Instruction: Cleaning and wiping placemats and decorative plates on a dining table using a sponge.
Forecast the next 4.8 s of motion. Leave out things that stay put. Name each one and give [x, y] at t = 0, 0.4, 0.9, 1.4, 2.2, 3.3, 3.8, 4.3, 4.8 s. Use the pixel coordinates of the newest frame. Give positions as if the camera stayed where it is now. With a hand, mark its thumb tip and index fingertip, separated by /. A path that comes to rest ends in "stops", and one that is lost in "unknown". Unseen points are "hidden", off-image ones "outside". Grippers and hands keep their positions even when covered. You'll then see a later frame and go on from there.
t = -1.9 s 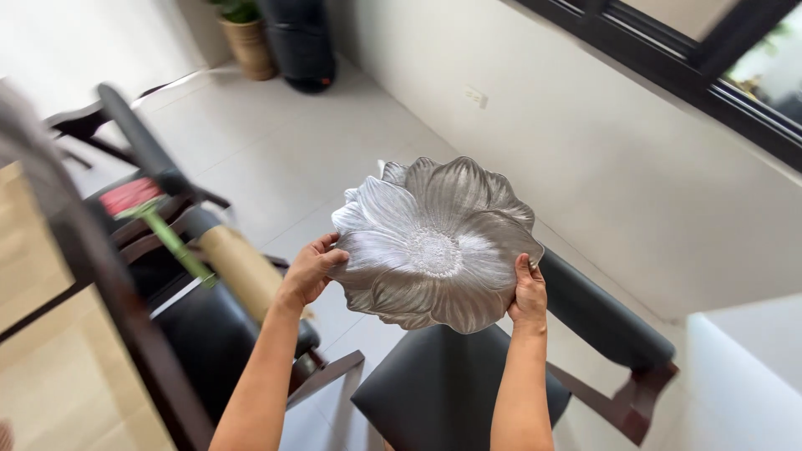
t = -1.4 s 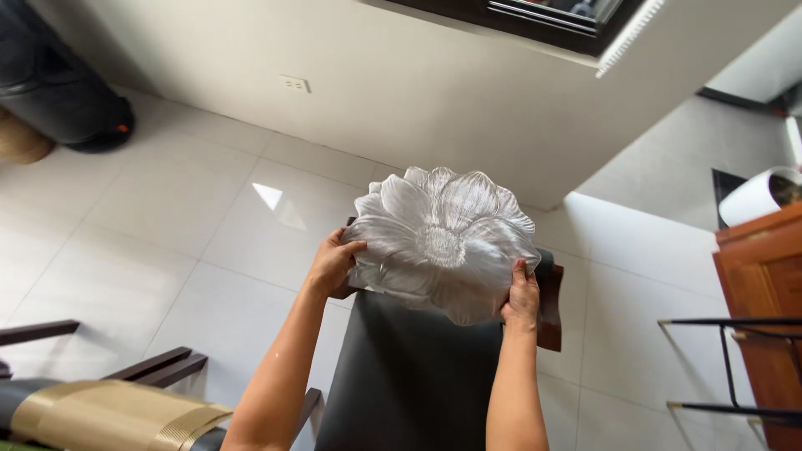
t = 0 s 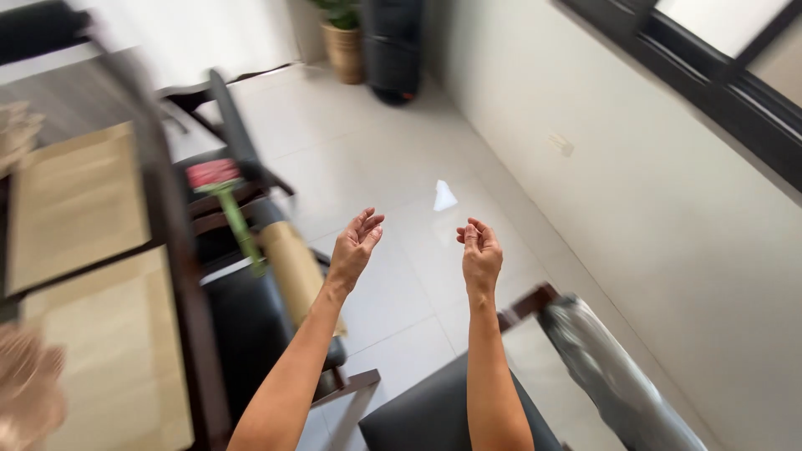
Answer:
rose-gold flower-shaped placemat: [23, 388] [23, 388] [23, 388] [23, 388] [39, 413] [80, 396] [74, 395] [78, 402] [70, 405]
left hand: [378, 227]/[372, 207] [124, 365]/[114, 342] outside outside outside outside outside outside outside
right hand: [470, 224]/[467, 219] [247, 277]/[245, 270] outside outside outside outside outside outside [19, 361]/outside

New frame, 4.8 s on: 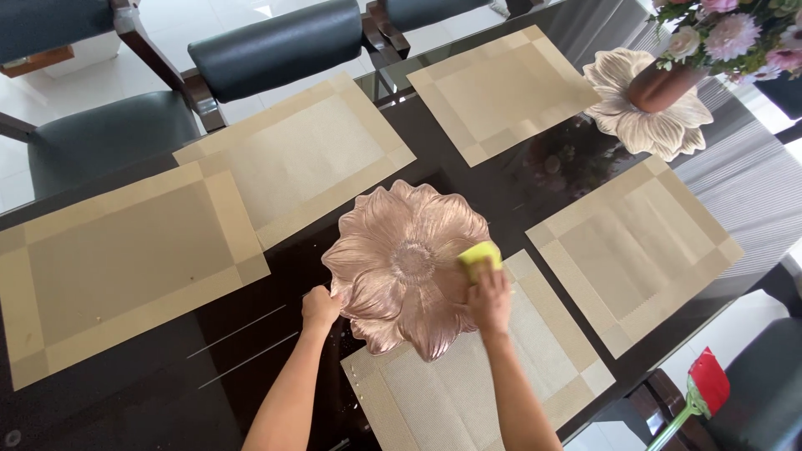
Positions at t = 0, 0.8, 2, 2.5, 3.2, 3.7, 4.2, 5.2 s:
rose-gold flower-shaped placemat: [412, 263] [416, 274] outside outside outside outside outside outside
yellow and green sponge: [480, 259] [509, 304] hidden [518, 338] stops
left hand: [342, 294]/[329, 296] [360, 276]/[352, 289] outside outside outside outside outside outside
right hand: [476, 284]/[476, 264] [500, 327]/[506, 303] outside outside outside outside outside outside

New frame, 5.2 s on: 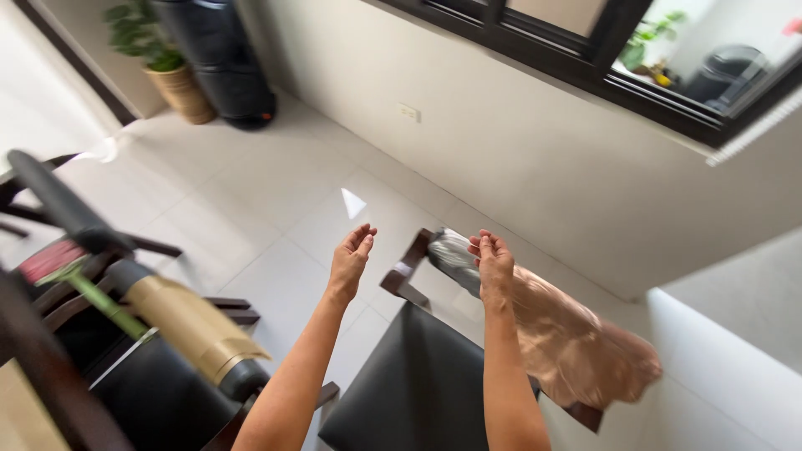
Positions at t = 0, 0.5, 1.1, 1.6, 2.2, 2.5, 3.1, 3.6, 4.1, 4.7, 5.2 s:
left hand: [370, 237]/[369, 224] [117, 372]/[115, 352] outside outside outside outside outside outside outside outside outside
right hand: [485, 238]/[479, 233] [258, 275]/[251, 273] outside outside outside outside outside outside outside outside outside

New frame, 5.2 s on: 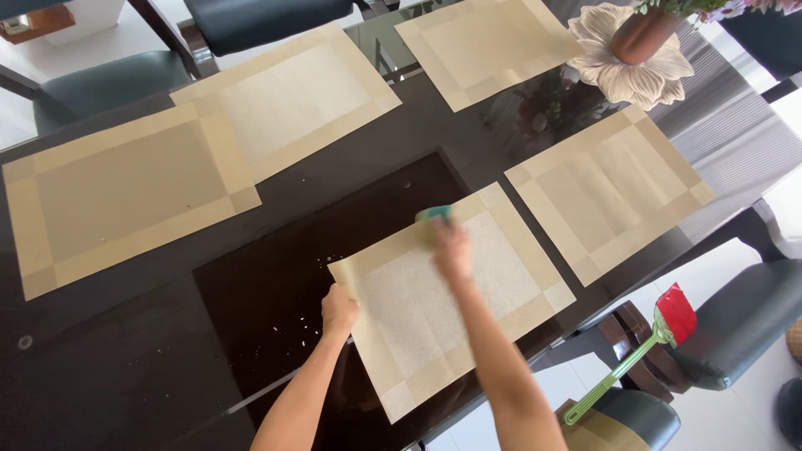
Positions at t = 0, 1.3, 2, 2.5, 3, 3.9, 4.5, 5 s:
yellow and green sponge: [435, 222] [544, 241] [544, 272] [572, 318] outside outside outside [645, 399]
tan rectangular placemat: [451, 296] [437, 301] [429, 298] [425, 287] [503, 341] outside stops
left hand: [354, 301]/[344, 292] [358, 301]/[351, 309] [361, 302]/[343, 302] [348, 298]/[348, 290] [433, 331]/[442, 315] [530, 387]/[535, 370] [545, 381]/[544, 363] [531, 315]/[535, 305]
right hand: [442, 240]/[437, 215] [539, 260]/[542, 237] [532, 282]/[564, 258] [555, 321]/[580, 311] outside outside outside [621, 389]/[653, 385]

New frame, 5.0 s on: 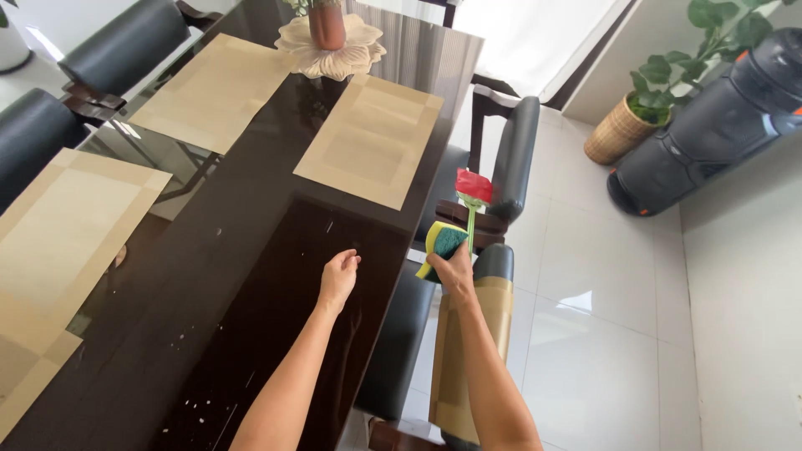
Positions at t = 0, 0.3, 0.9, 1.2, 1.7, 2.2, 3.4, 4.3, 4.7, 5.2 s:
yellow and green sponge: [442, 247] [436, 194] [430, 182] [429, 183] [411, 221] [423, 230] [610, 397] [508, 352] [519, 368] [539, 330]
tan rectangular placemat: [371, 139] [371, 139] [370, 139] [372, 160] [349, 226] [347, 251] [488, 356] [466, 339] stops
left hand: [352, 253]/[355, 245] [378, 216]/[376, 212] [393, 210]/[388, 190] [383, 226]/[384, 227] [278, 264]/[273, 248] [266, 263]/[265, 264] [394, 366]/[401, 348] [417, 350]/[414, 338] [484, 402]/[479, 367] [498, 371]/[490, 338]
right hand: [431, 253]/[450, 236] [423, 197]/[442, 185] [418, 183]/[434, 173] [417, 184]/[431, 173] [405, 225]/[424, 208] [416, 232]/[424, 232] [601, 398]/[605, 395] [503, 351]/[505, 349] [518, 363]/[513, 360] [532, 332]/[558, 322]

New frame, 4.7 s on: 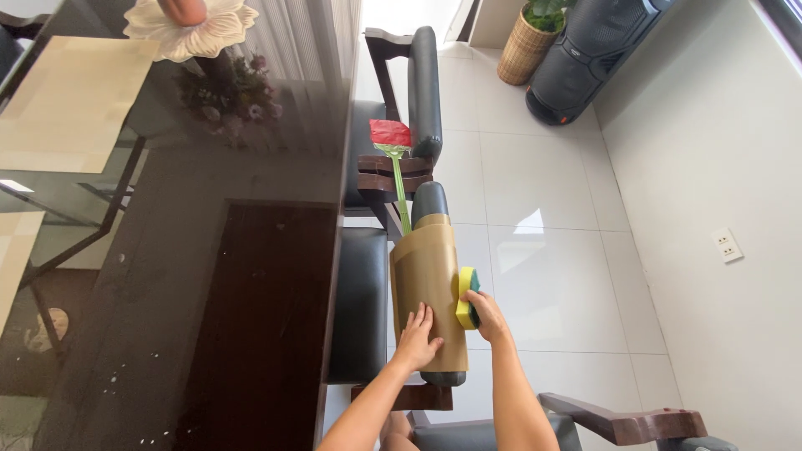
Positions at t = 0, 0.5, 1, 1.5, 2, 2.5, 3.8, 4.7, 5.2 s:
yellow and green sponge: [469, 297] [476, 256] [400, 237] [277, 268] [272, 203] stops
tan rectangular placemat: [427, 296] [427, 293] [440, 276] stops
tan rectangular placemat: [69, 103] [69, 103] [69, 103] [69, 103] [69, 103] [69, 103] [127, 215] [235, 265] [435, 277]
left hand: [443, 339]/[432, 309] [446, 307]/[432, 279] [303, 281]/[287, 264] [174, 314]/[159, 306] [132, 284]/[125, 280] [48, 269]/[46, 265] [22, 242]/[7, 219] outside [321, 311]/[320, 262]
right hand: [465, 293]/[462, 292] [468, 260]/[491, 242] [394, 242]/[406, 223] [277, 288]/[268, 268] [205, 190]/[211, 178] [98, 191]/[93, 175] [136, 210]/[152, 205] [367, 226]/[358, 222] [549, 304]/[546, 284]

